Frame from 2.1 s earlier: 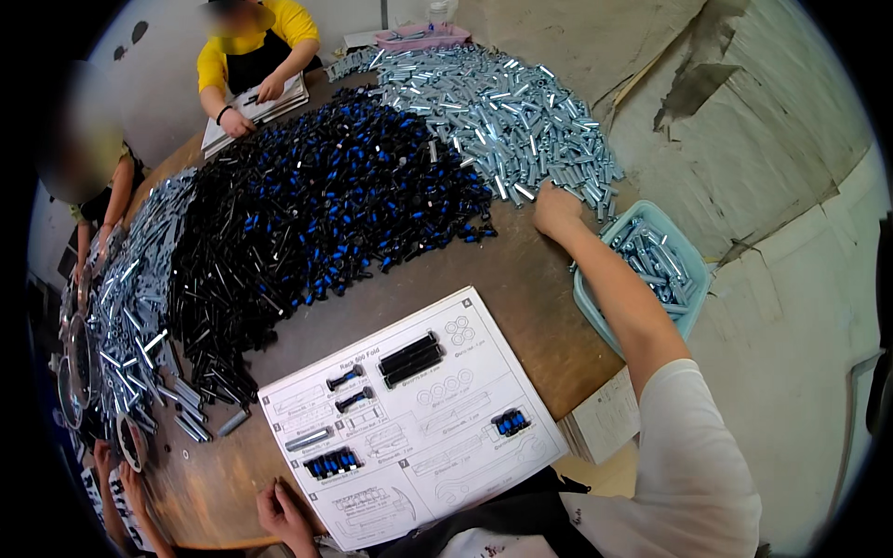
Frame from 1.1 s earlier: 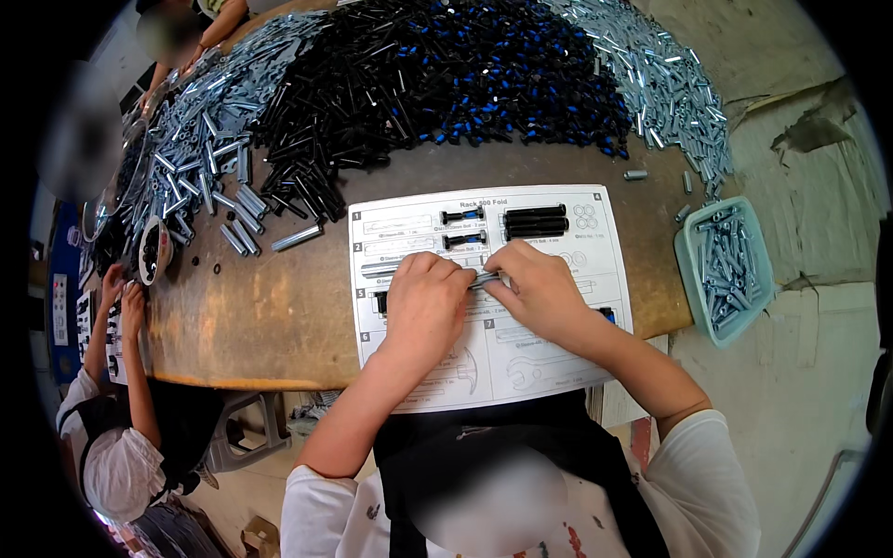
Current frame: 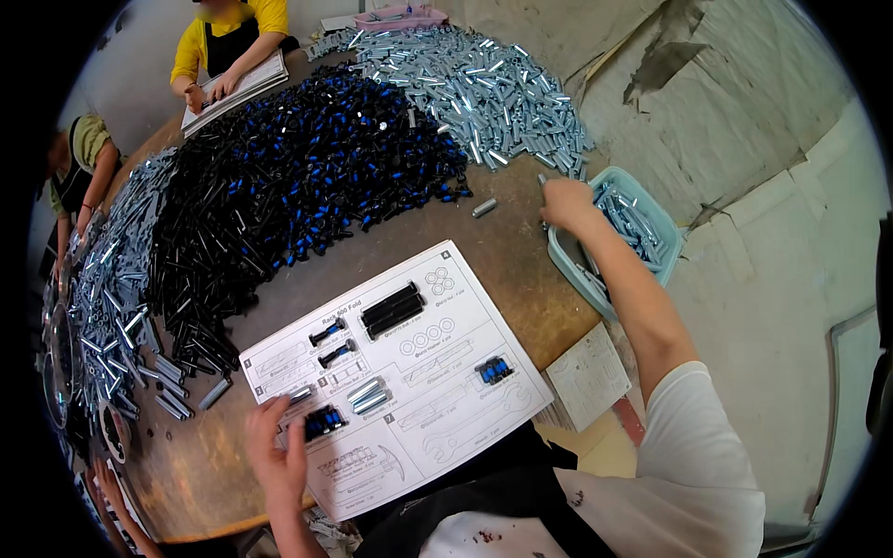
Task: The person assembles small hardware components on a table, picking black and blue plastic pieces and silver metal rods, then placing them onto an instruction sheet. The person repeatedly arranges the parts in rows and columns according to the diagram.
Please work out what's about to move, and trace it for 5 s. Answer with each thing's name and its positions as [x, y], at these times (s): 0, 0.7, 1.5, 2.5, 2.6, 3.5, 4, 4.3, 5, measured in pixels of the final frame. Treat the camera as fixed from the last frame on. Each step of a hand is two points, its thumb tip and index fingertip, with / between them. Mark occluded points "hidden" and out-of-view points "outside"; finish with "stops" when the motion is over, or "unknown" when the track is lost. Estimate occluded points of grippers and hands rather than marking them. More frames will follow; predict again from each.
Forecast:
pair of silver spacer rods: hidden [520, 200] [417, 384] [433, 408] stops
pair of silver spacer rods: hidden hidden hidden hidden [538, 181] [460, 219] [433, 355] [435, 358] [437, 363]
left hand: [298, 422]/[285, 402] [252, 456]/[251, 449] [388, 441]/[377, 419] [303, 450]/[300, 439] [267, 461]/[266, 454] [269, 490]/[266, 483] [417, 379]/[411, 361] [420, 377]/[415, 366] [193, 349]/[194, 347]
right hand: [543, 212]/[553, 201] [525, 201]/[521, 190] [434, 391]/[416, 379] [536, 184]/[542, 173] [537, 187]/[545, 177] [474, 228]/[472, 216] [458, 354]/[448, 338] [463, 352]/[460, 342] [500, 295]/[499, 293]

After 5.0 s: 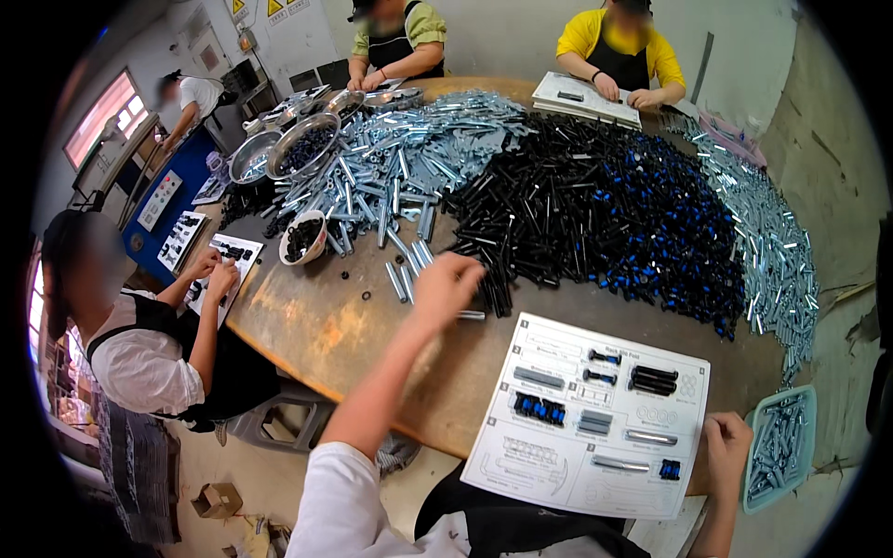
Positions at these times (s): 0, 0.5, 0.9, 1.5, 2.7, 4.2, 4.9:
printed instruction sheet: [592, 416] [592, 416] [592, 416] [592, 416] [592, 416] [565, 421] [435, 410]
flat silver wrench: hidden hidden [457, 210] [542, 359] [611, 489] [330, 420] [330, 420]
left hand: [480, 271]/[475, 268] [425, 185]/[433, 192] [452, 236]/[457, 241] [562, 405]/[568, 373] [584, 502]/[595, 475] [457, 491]/[449, 465] [349, 460]/[333, 432]
right hand: [710, 425]/[710, 423] [690, 445]/[688, 447] [645, 403]/[644, 399] [573, 401]/[575, 371] [652, 500]/[659, 483] [699, 374]/[694, 361] [572, 346]/[569, 331]

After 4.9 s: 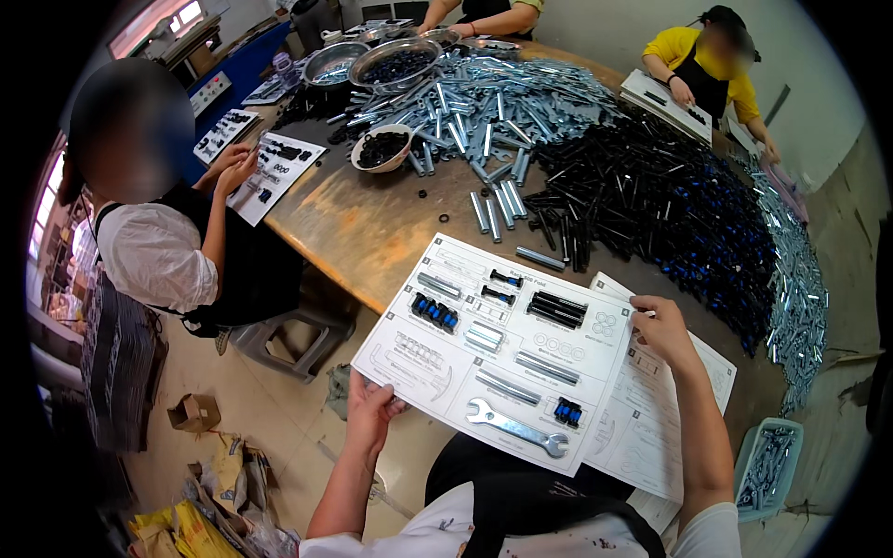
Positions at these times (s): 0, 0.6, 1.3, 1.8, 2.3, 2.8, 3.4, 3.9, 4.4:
printed instruction sheet: [495, 349] [404, 296] [391, 270] stops
printed instruction sheet: [653, 405] [653, 405] [653, 405] [653, 405] [639, 397] [624, 396] stops
bunch of long black bolts: hidden hidden hidden [565, 249] [652, 271] [693, 366] [699, 369] [694, 364] [691, 364]
left hand: [388, 387]/[374, 354] [288, 309]/[296, 295] [311, 360]/[329, 366] [420, 387]/[436, 389] [589, 338]/[592, 337] [679, 350]/[680, 339] [676, 373]/[683, 345] [669, 377]/[681, 333] [675, 376]/[681, 352]
right hand: [635, 318]/[631, 304] [524, 274]/[524, 261] [577, 259]/[594, 259] [564, 260]/[570, 259] [642, 294]/[658, 282] [688, 378]/[692, 370] [710, 377]/[712, 371] [699, 359]/[698, 352] [678, 396]/[697, 363]

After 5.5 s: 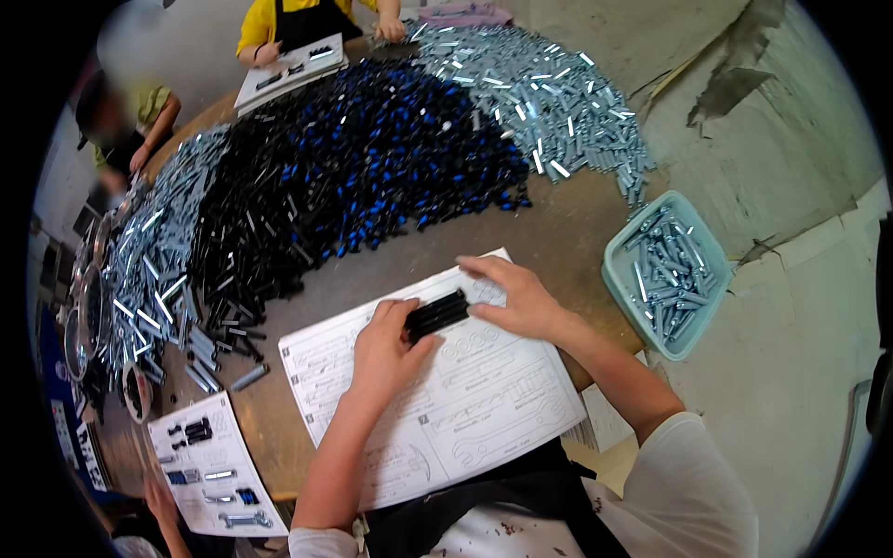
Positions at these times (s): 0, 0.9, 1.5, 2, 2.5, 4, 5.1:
short black and blue bolt: hidden [514, 238] [537, 381] [529, 375] [529, 375] [523, 377] [524, 383]
short black and blue bolt: hidden [457, 218] [493, 300] [531, 391] [530, 388] [527, 375] [530, 382]
short black and blue bolt: hidden hidden [562, 250] [562, 250] [550, 251] [538, 375] [539, 379]
short black and blue bolt: hidden hidden [541, 252] [541, 252] [543, 255] [519, 380] hidden
short black and blue bolt: hidden hidden [573, 265] [573, 265] [573, 265] [573, 265] [493, 260]
left hand: [431, 340]/[415, 306] [460, 227]/[459, 214] [535, 401]/[538, 395] [542, 398]/[542, 381] [536, 260]/[539, 252] [526, 393]/[517, 345] [364, 295]/[356, 287]
right hand: [476, 301]/[467, 257] [522, 245]/[521, 234] [536, 368]/[531, 364] [540, 330]/[534, 323] [561, 265]/[558, 257] [547, 390]/[535, 368] [495, 266]/[489, 253]

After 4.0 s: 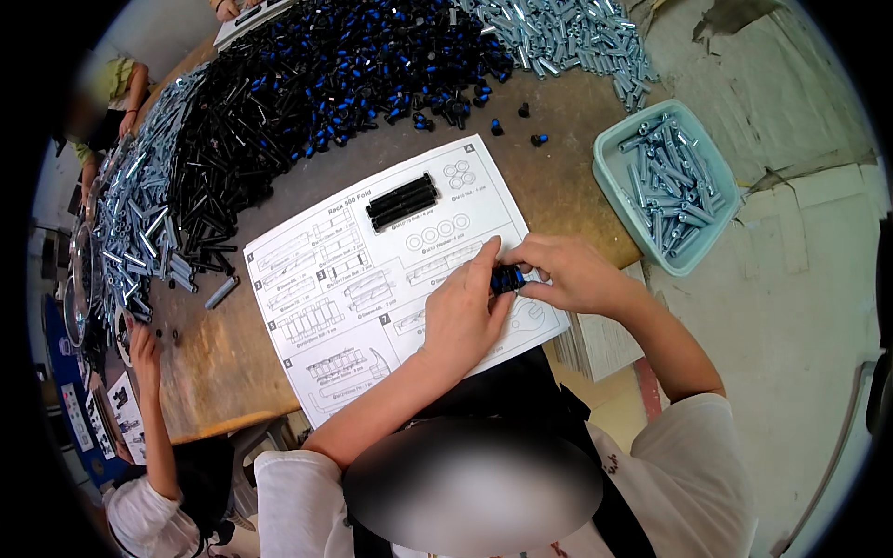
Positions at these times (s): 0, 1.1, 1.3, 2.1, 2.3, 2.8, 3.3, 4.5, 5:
short black and blue bolt: [539, 139] [461, 145] [341, 214] [339, 225] stops
short black and blue bolt: hidden [325, 190] [316, 231] stops
short black and blue bolt: hidden hidden [493, 130] [493, 130] [486, 130] [469, 128] [352, 246] stops
short black and blue bolt: hidden [424, 145] [424, 145] [424, 145] [424, 145] [378, 143] [338, 254] [331, 256] [331, 256]
short black and blue bolt: hidden hidden hidden hidden hidden hidden hidden [340, 163] [347, 217]
left hand: [505, 300]/[493, 243] [330, 195]/[323, 188] [328, 236]/[322, 226] [330, 229]/[325, 216] [381, 163]/[378, 152] [382, 152]/[377, 147] [342, 266]/[339, 251] [327, 190]/[327, 180] [302, 292]/[295, 280]
right hand: [528, 298]/[514, 270] [469, 158]/[463, 145] [368, 213]/[351, 201] [372, 197]/[375, 183] [487, 130]/[505, 122] [471, 139]/[479, 134] [367, 247]/[369, 239] [357, 175]/[350, 153] [335, 176]/[342, 170]

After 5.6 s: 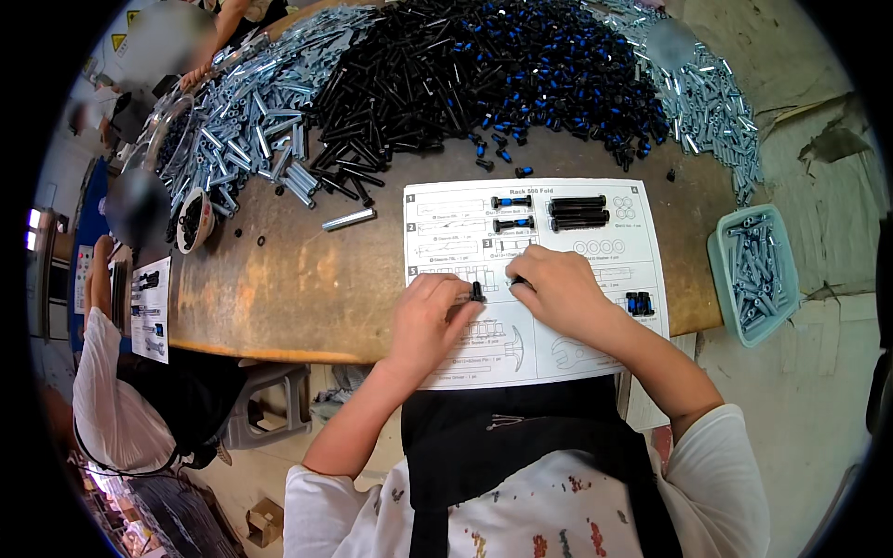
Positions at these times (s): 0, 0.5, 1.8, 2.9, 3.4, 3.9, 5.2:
short black and blue bolt: [515, 280] [484, 279] stops
short black and blue bolt: hidden hidden hidden [438, 263] [452, 278] [452, 278] [463, 275]
short black and blue bolt: hidden hidden hidden [426, 266] [441, 270] [441, 270] [457, 276]
short black and blue bolt: hidden hidden hidden hidden [498, 145] [435, 278] [446, 279]
short black and blue bolt: hidden hidden hidden hidden [518, 141] [447, 219] [451, 278]
left hand: [474, 307]/[468, 294] [480, 297]/[469, 287] [460, 279]/[459, 273] [423, 274]/[426, 266] [495, 153]/[495, 141] [428, 291]/[431, 280] [454, 295]/[454, 267]
right hand: [518, 285]/[519, 277] [491, 251]/[490, 246] [497, 215]/[490, 210] [444, 261]/[448, 257] [521, 149]/[523, 139] [462, 216]/[453, 206] [477, 292]/[476, 268]

